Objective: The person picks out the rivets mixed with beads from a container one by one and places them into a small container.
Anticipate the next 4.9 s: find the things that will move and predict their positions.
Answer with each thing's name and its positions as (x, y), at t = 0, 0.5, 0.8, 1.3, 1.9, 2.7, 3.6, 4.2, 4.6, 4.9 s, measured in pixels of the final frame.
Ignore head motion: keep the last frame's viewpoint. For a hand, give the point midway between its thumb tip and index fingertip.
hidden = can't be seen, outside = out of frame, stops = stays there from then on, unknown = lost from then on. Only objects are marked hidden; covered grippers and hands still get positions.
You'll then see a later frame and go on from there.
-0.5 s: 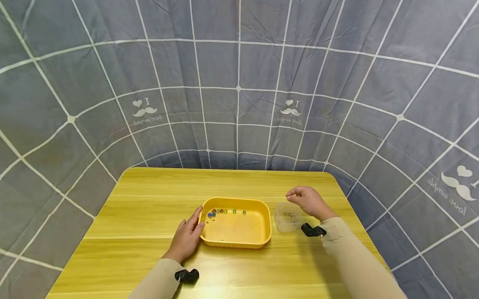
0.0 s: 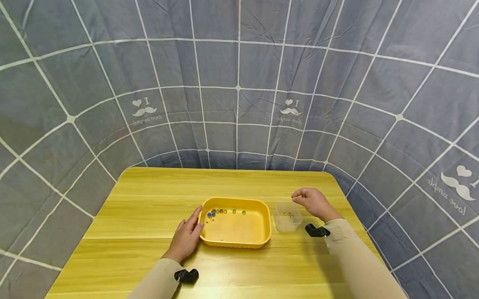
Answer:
right hand: (290, 200) (292, 198) (289, 198) (289, 196) (288, 197) (292, 201) (279, 197) (260, 202) (247, 205) (238, 208)

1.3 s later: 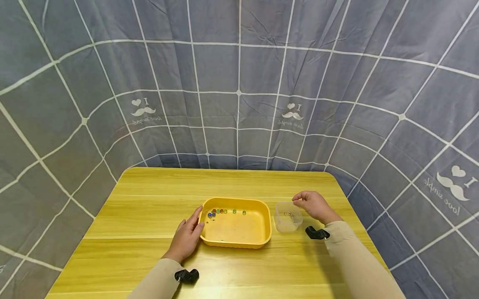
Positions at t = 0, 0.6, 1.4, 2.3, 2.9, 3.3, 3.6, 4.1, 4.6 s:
right hand: (291, 203) (290, 204) (294, 208) (281, 203) (261, 209) (248, 212) (238, 215) (226, 221) (219, 225)

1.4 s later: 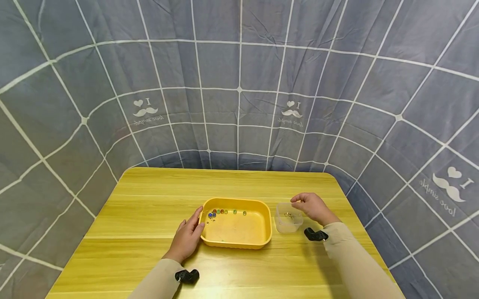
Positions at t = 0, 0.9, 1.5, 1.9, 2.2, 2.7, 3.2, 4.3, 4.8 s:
right hand: (289, 204) (277, 199) (256, 204) (244, 206) (234, 208) (222, 214) (215, 217) (209, 221) (207, 225)

